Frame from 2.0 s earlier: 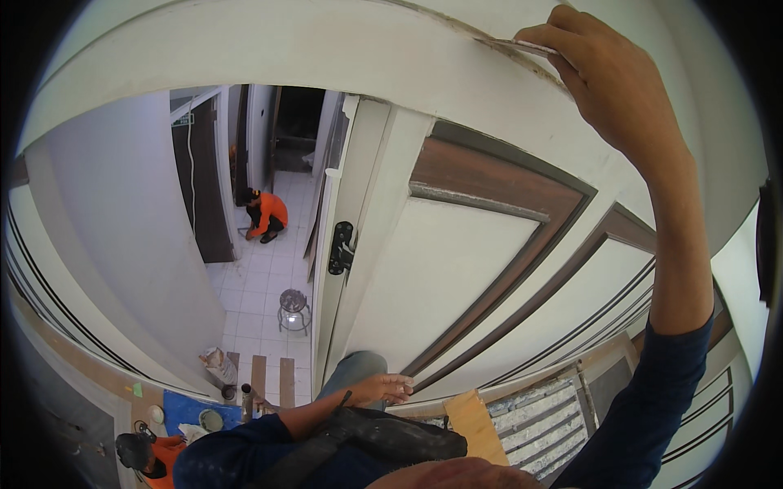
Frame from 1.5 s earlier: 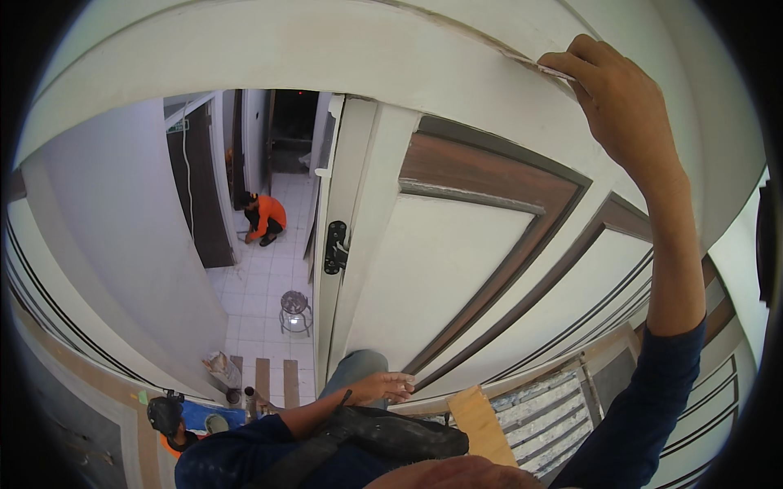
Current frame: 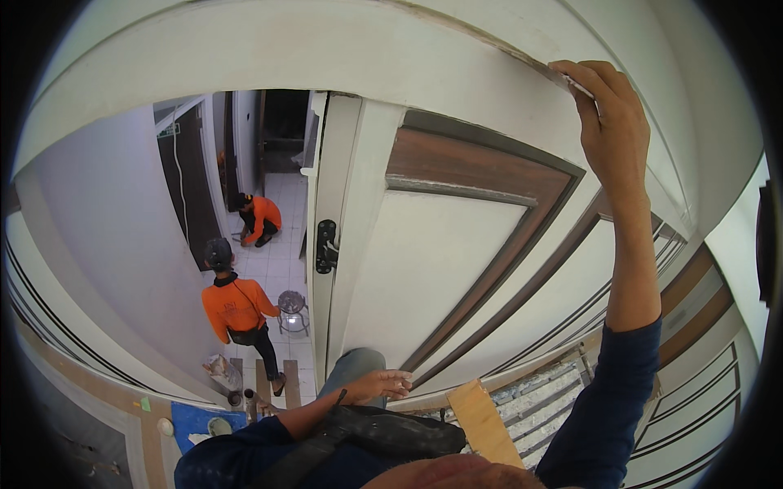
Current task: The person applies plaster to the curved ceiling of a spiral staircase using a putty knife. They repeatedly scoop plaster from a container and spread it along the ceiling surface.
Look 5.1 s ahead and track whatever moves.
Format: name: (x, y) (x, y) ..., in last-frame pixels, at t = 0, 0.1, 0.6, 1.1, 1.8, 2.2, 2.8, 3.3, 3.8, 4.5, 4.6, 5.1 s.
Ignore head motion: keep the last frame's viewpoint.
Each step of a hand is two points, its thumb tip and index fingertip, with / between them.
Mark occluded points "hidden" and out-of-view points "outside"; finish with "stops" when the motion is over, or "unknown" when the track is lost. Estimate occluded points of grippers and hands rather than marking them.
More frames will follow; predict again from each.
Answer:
wide red plaster-stained scraper blade: (558, 76) (553, 70) (552, 68) (550, 66) (531, 69) (562, 66) (525, 45) (513, 42) (536, 43) outside outside outside
right hand: (579, 89)/(560, 67) (579, 81)/(559, 62) (577, 78)/(564, 59) (576, 76)/(567, 59) (562, 96)/(546, 71) (586, 71)/(576, 52) (558, 56)/(545, 36) (540, 49)/(523, 33) (566, 50)/(555, 30) (515, 2)/outside outside (511, 9)/outside

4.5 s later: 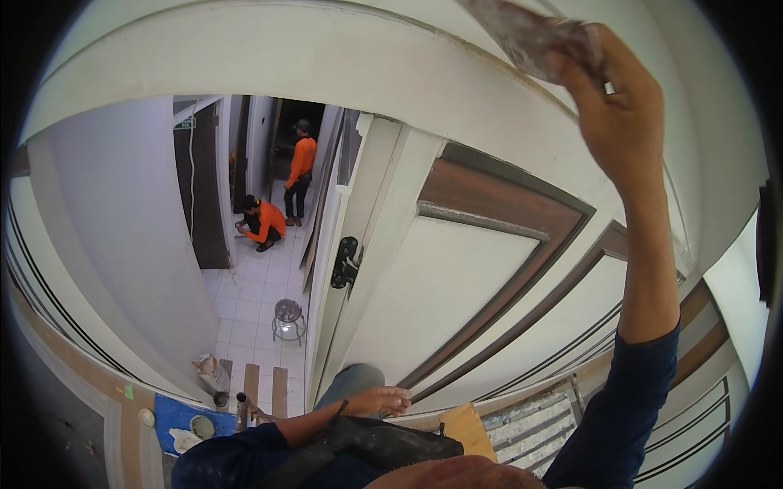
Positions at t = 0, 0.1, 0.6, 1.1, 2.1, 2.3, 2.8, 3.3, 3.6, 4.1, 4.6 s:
wide red plaster-stained scraper blade: (538, 39) (573, 37) (541, 43) (554, 93) (561, 93) (575, 98) (585, 123) (598, 130) (588, 128) (619, 152) (601, 136)
right hand: (561, 57)/(558, 38) (580, 47)/(579, 33) (556, 63)/(562, 41) (574, 109)/(564, 88) (583, 98)/(582, 80) (597, 106)/(598, 91) (599, 132)/(596, 120) (620, 144)/(623, 133) (610, 142)/(610, 126) (612, 152)/(609, 134) (616, 149)/(614, 133)

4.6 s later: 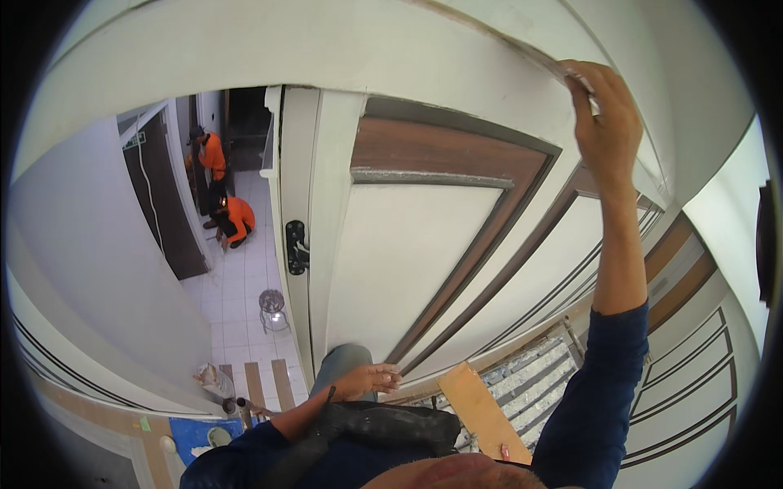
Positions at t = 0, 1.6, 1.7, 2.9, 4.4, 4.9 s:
wide red plaster-stained scraper blade: (557, 68) (556, 53) (557, 53) (556, 56) (503, 31) (534, 12)
right hand: (577, 81)/(572, 63) (575, 65)/(568, 47) (578, 63)/(571, 45) (580, 63)/(584, 51) (531, 37)/(523, 23) (560, 24)/(565, 9)

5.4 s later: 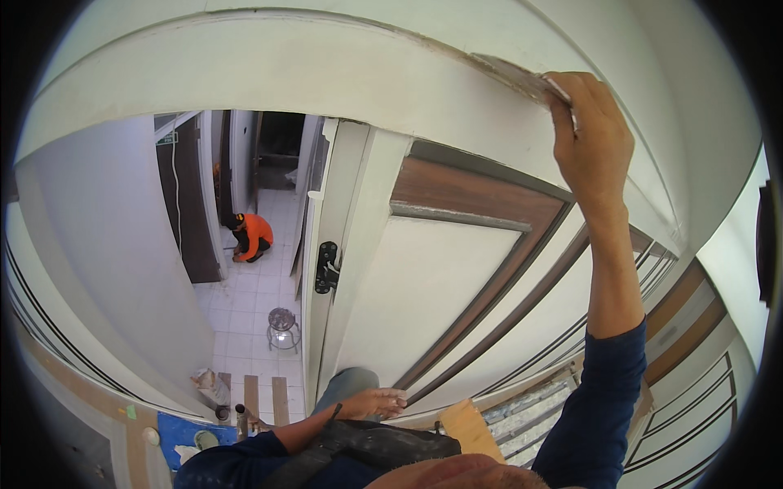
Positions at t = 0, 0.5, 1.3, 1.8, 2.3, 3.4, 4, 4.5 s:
wide red plaster-stained scraper blade: (529, 82) (550, 59) (527, 67) (576, 106) (629, 159) (415, 406) (425, 401) (418, 416)
putty knife with dark handle: hidden hidden hidden hidden hidden (478, 477) (460, 485) (460, 479)
left hand: (392, 400)/(404, 397) (394, 401)/(404, 398) (394, 399)/(406, 398) (393, 401)/(402, 399) (392, 403)/(403, 398) (403, 412)/(403, 416) (408, 410)/(408, 407) (399, 414)/(399, 409)
right hand: (554, 95)/(554, 82) (565, 91)/(575, 72) (537, 97)/(543, 83) (578, 130)/(584, 130) (630, 172)/(633, 167) (444, 442)/(447, 441) outside/(463, 487) (457, 486)/(467, 483)

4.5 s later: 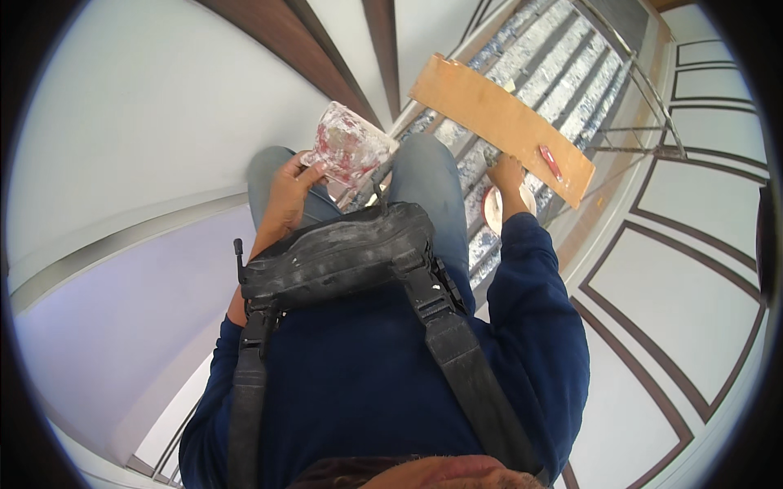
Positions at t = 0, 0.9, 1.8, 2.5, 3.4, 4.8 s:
wide red plaster-stained scraper blade: (352, 145) (391, 116) (310, 129) (324, 131) (328, 125) (359, 137)
putty knife with dark handle: (492, 159) (506, 102) (394, 112) (357, 104) hidden hidden
left hand: (324, 167)/(327, 156) (357, 114)/(374, 104) (286, 131)/(303, 111) (299, 131)/(323, 115) (312, 138)/(325, 120) (342, 142)/(351, 134)
right hand: (494, 168)/(504, 158) (544, 137)/(554, 107) (430, 122)/(417, 94) (410, 100)/(397, 128) unknown

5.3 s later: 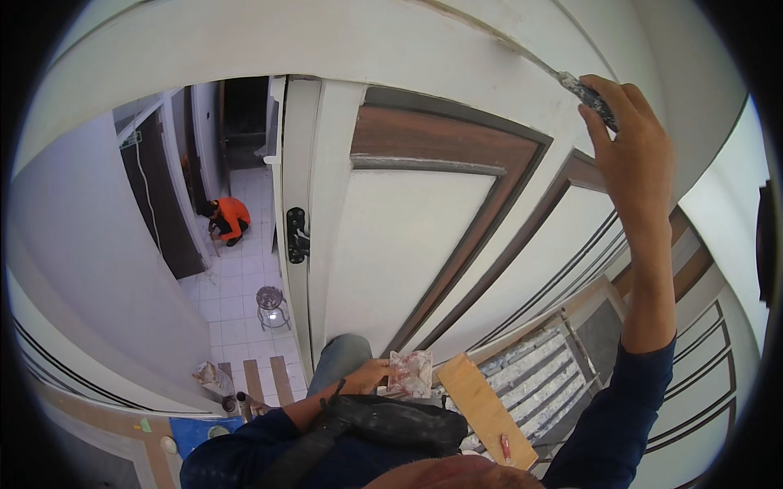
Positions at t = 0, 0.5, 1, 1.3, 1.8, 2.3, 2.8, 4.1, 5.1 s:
putty knife with dark handle: (564, 79) (615, 61) (536, 57) (532, 42) (529, 40) (538, 22) (503, 1) (462, 1) outside
right hand: (591, 107)/(592, 82) (638, 94)/(643, 68) (570, 89)/(570, 65) (566, 68)/(566, 43) (569, 69)/(568, 43) (580, 53)/(575, 21) (549, 11)/outside (524, 17)/outside (524, 12)/outside

